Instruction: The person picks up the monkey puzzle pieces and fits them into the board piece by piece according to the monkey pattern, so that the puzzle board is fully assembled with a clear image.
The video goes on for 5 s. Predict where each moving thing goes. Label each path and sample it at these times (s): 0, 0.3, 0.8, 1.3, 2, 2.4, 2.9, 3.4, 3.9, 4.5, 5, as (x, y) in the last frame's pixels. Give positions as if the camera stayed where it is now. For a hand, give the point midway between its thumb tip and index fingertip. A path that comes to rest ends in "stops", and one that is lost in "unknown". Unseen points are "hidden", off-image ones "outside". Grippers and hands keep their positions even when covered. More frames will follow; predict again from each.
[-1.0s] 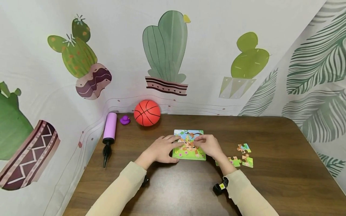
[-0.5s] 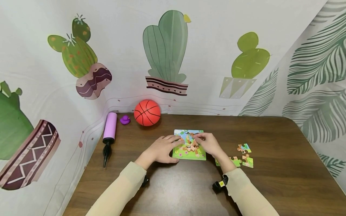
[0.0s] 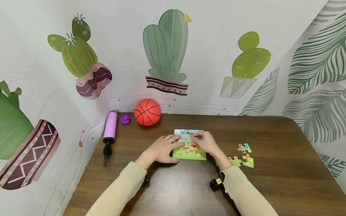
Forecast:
right hand: (191, 138) (191, 138) (193, 140) (192, 145) (192, 145) (192, 144) (192, 144) (217, 137) (249, 145) (245, 148) (244, 145)

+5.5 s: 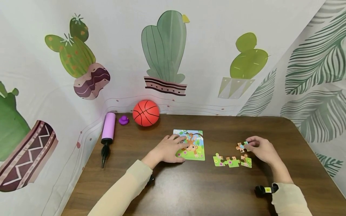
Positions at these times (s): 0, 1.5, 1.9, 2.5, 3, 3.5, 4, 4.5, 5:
blue and green puzzle piece with monkey eye: (243, 146) (197, 142) (197, 143) (197, 144) (199, 141) stops
left hand: (188, 153) (189, 152) (189, 152) (190, 152) (190, 152) (194, 151) (195, 147) (180, 147) (178, 148)
right hand: (246, 144) (203, 140) (201, 141) (202, 140) (216, 147) (220, 161) stops

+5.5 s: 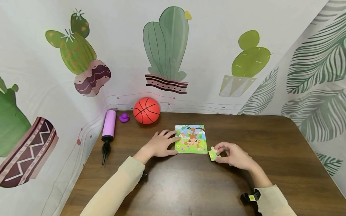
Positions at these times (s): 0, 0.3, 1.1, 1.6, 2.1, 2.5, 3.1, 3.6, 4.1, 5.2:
green corner puzzle piece with flowers: (214, 154) (210, 158) (211, 161) (210, 161) (210, 161) (210, 160) (209, 158) (191, 148) (181, 145) (181, 146)
right hand: (216, 156) (213, 155) (213, 162) (214, 162) (214, 162) (214, 162) (211, 156) (194, 146) (185, 143) (185, 144)

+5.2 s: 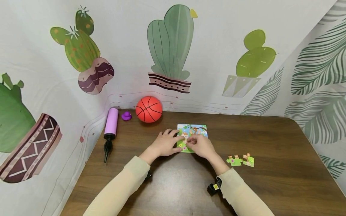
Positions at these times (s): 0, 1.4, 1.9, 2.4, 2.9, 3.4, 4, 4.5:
green edge puzzle piece with pink flower: hidden (235, 161) (234, 160) (233, 160) (233, 160) (230, 159) (213, 149) (196, 145)
right hand: (187, 143) (238, 163) (237, 162) (237, 161) (237, 161) (236, 157) (218, 147) (202, 143)

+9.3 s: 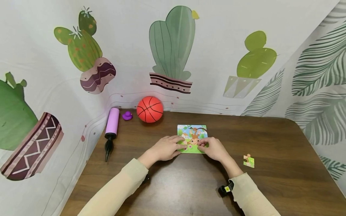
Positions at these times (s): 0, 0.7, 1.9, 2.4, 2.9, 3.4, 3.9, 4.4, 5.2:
green corner puzzle piece with orange patch: (249, 161) (249, 161) (249, 161) (249, 160) (249, 160) (248, 159) (248, 158) (248, 156) (224, 149)
left hand: (185, 151) (185, 151) (190, 151) (193, 152) (197, 152) (197, 149) stops
right hand: (198, 147) (199, 147) (199, 147) (229, 147) (250, 162) (250, 163) (249, 161) (252, 155) (228, 147)

